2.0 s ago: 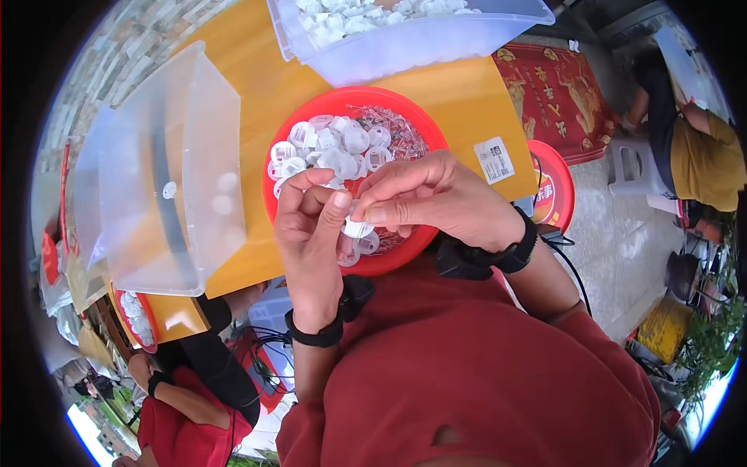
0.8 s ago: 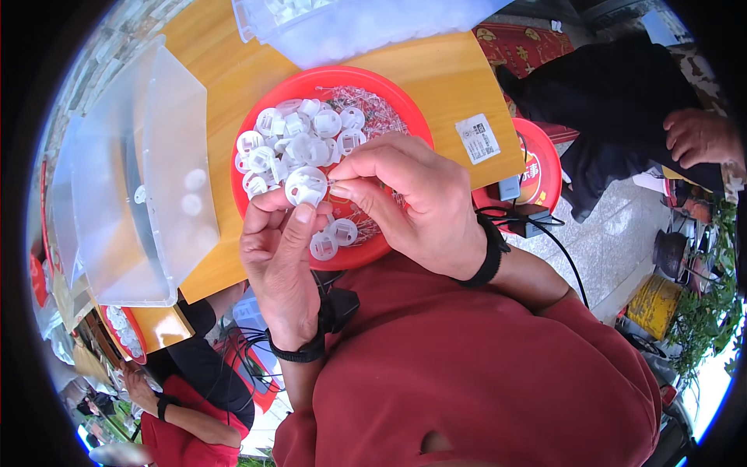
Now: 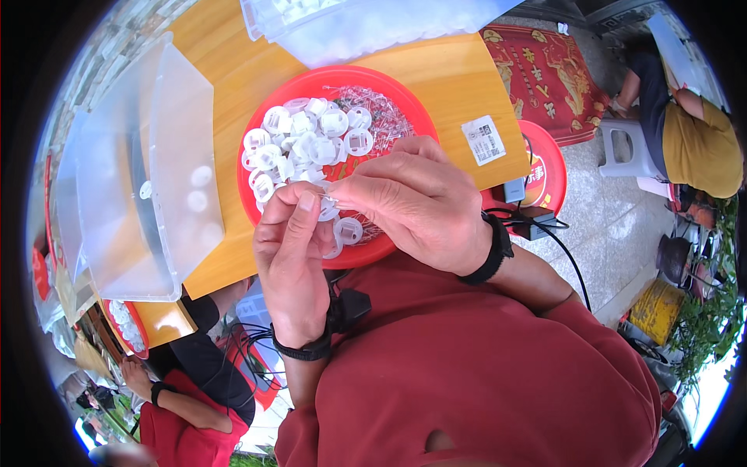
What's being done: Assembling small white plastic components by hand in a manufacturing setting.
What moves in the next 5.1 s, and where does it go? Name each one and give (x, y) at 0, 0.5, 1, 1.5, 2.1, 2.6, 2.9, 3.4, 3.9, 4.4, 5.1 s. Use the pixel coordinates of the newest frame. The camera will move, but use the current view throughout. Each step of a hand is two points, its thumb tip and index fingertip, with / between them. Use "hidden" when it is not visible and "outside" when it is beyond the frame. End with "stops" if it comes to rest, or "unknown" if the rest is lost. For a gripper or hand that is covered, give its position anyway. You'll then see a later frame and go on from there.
small clear LED with wire legs: (328, 196) (338, 187) (338, 187) (336, 186) (331, 187) (337, 196) (340, 203) (347, 212) (348, 213) hidden hidden
left hand: (303, 201)/(315, 188) (326, 198)/(299, 163) (322, 207)/(308, 177) (319, 204)/(307, 183) (325, 203)/(304, 192) (335, 208)/(301, 192) (335, 213)/(299, 189) (335, 219)/(310, 202) (333, 223)/(308, 205) (329, 222)/(310, 206) (197, 220)/(179, 208)
right hand: (356, 203)/(341, 185) (367, 190)/(362, 177) (364, 194)/(358, 185) (362, 194)/(359, 185) (357, 192)/(357, 187) (353, 205)/(348, 172) (353, 218)/(340, 177) (354, 228)/(340, 187) (353, 228)/(332, 188) (346, 238)/(329, 195) (363, 183)/(377, 176)

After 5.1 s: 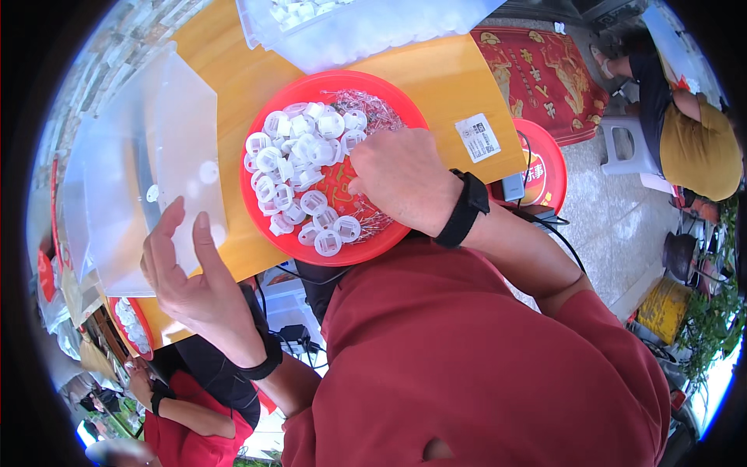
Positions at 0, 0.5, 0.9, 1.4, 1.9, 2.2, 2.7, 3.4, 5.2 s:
white round plastic cap: hidden hidden hidden hidden (316, 158) (306, 189) (338, 208) (312, 196) (304, 155)
small clear LED with wire legs: hidden hidden hidden hidden hidden hidden (330, 177) (335, 154) (313, 148)
left hand: (198, 216)/(181, 205) (330, 167)/(330, 150) (318, 158)/(318, 145) (314, 157)/(309, 136) (309, 162)/(307, 143) (288, 182)/(295, 166) (323, 182)/(335, 178) (312, 192)/(308, 175) (305, 177)/(298, 151)
right hand: (359, 181)/(373, 174) (351, 181)/(360, 184) (374, 170)/(376, 171) (366, 143)/(366, 134) (349, 155)/(349, 149) (374, 173)/(382, 168) (333, 168)/(327, 165) (348, 161)/(353, 154) (319, 148)/(321, 144)

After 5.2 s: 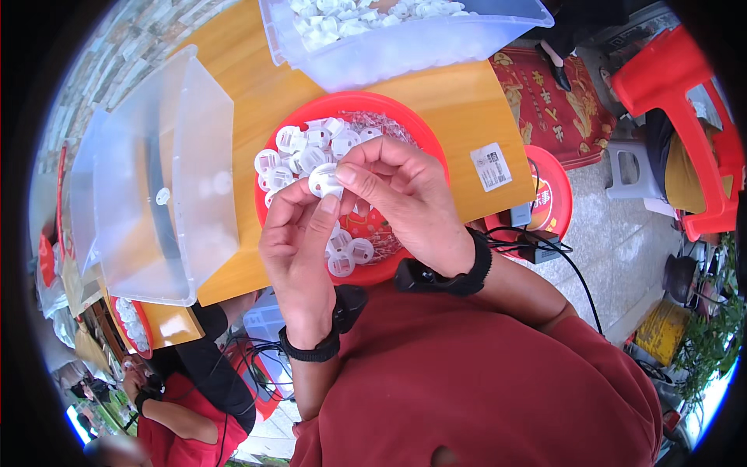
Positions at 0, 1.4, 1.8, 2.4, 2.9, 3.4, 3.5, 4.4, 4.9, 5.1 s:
white round plastic cap: (326, 181) (317, 191) (312, 191) (312, 193) (329, 202) (328, 208) (327, 208) hidden hidden hidden
small clear LED with wire legs: (336, 175) (330, 190) (327, 191) (327, 203) (341, 210) (341, 212) (341, 213) hidden hidden hidden
left hand: (326, 202)/(319, 175) (309, 206)/(305, 193) (322, 206)/(307, 196) (316, 212)/(294, 191) (327, 219)/(306, 199) (320, 223)/(299, 206) (317, 224)/(296, 205) (337, 215)/(339, 192) (353, 213)/(349, 189) (354, 208)/(347, 186)
right hand: (343, 176)/(343, 172) (344, 199)/(355, 187) (347, 198)/(353, 191) (337, 225)/(328, 175) (345, 222)/(334, 186) (347, 230)/(333, 190) (344, 228)/(331, 189) (404, 171)/(405, 171) (404, 179)/(401, 178) (391, 183)/(394, 180)

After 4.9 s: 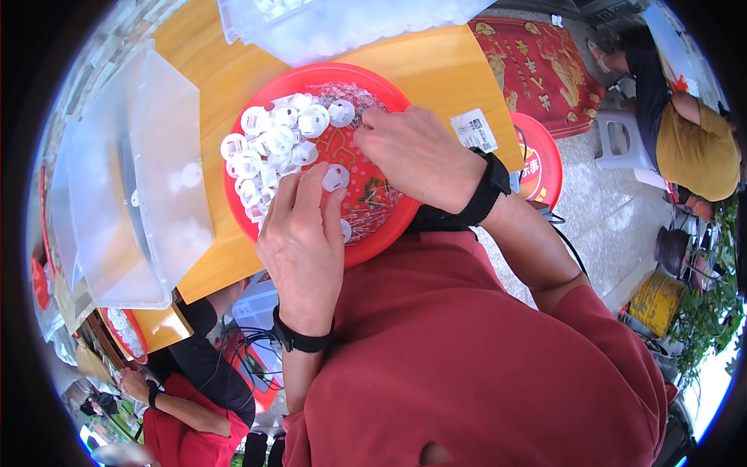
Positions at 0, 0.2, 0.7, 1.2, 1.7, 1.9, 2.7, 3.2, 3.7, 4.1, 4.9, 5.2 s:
white round plastic cap: (335, 177) (335, 177) (335, 177) (335, 177) (335, 177) (335, 177) (335, 177) (330, 177) (321, 178) (312, 179) (299, 153) (294, 169)
small clear LED with wire legs: hidden hidden (342, 173) (359, 173) (355, 173) (352, 168) (342, 148) (360, 140) hidden hidden hidden hidden
left hand: (327, 192)/(320, 166) (327, 187)/(318, 164) (340, 185)/(339, 180) (346, 179)/(343, 171) (342, 172)/(347, 171) (333, 169)/(340, 170) (322, 174)/(321, 165) (319, 191)/(313, 174) (318, 195)/(293, 152) (311, 194)/(260, 136) (305, 177)/(289, 145) (284, 181)/(274, 155)
right hand: (380, 152)/(377, 151) (366, 156)/(369, 153) (356, 170)/(353, 160) (365, 170)/(331, 138) (368, 181)/(340, 158) (372, 179)/(353, 153) (356, 151)/(361, 141) (372, 142)/(376, 138) (346, 175)/(339, 178) (326, 174)/(317, 171) (321, 133)/(308, 139) (306, 153)/(301, 154)

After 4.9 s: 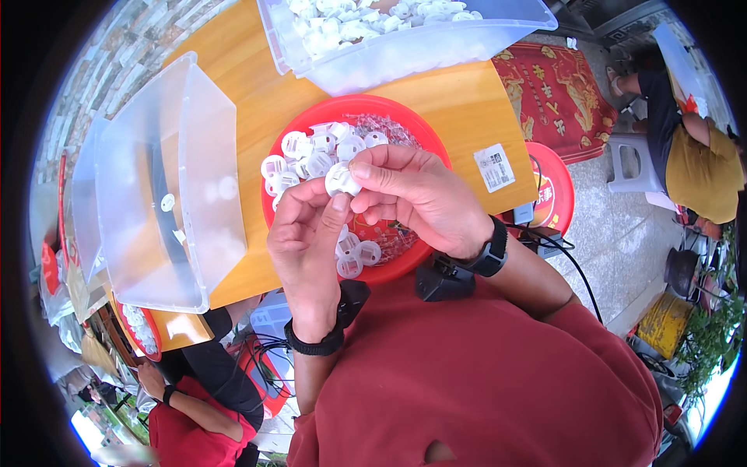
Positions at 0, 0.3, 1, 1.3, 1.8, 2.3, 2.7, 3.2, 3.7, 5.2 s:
white round plastic cap: (342, 181) (337, 194) (323, 179) (322, 180) (322, 183) (320, 185) (319, 187) (315, 191) (328, 191) (365, 192)
small clear LED with wire legs: hidden hidden (339, 175) (337, 181) (336, 182) (333, 184) (333, 186) (331, 189) (341, 203) hidden
left hand: (345, 202)/(332, 171) (325, 204)/(315, 179) (317, 199)/(313, 181) (313, 201)/(309, 186) (315, 200)/(312, 195) (319, 201)/(310, 195) (323, 204)/(311, 196) (329, 205)/(306, 197) (332, 215)/(310, 193) (359, 213)/(343, 186)
right hand: (363, 165)/(349, 169) (350, 183)/(343, 182) (351, 177)/(353, 171) (350, 190)/(357, 180) (350, 190)/(361, 181) (352, 190)/(358, 183) (350, 193)/(358, 185) (346, 198)/(361, 189) (346, 216)/(341, 171) (379, 202)/(367, 168)

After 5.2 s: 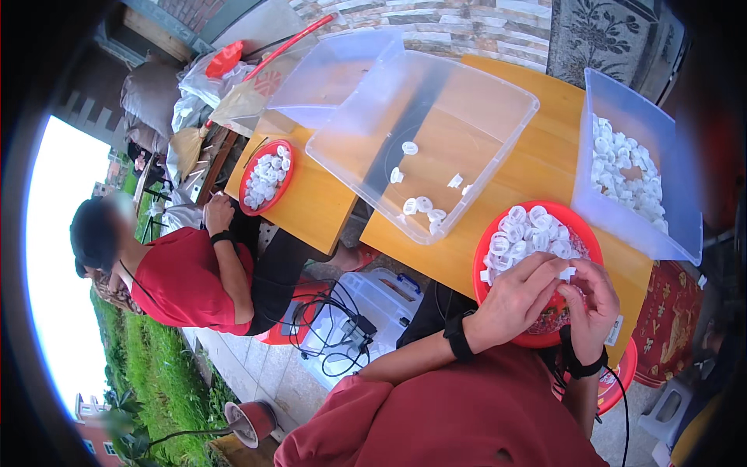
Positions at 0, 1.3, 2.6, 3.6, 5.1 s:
white round plastic cap: (566, 274) (561, 272) (571, 263) (549, 293) hidden
left hand: (553, 283)/(565, 262) (547, 292)/(550, 275) (173, 316)/(168, 321) (400, 260)/(405, 230) (460, 228)/(449, 206)
right hand: (561, 287)/(574, 264) (570, 278)/(572, 256) (581, 269)/(577, 248) (555, 305)/(557, 280) (568, 258)/(574, 252)

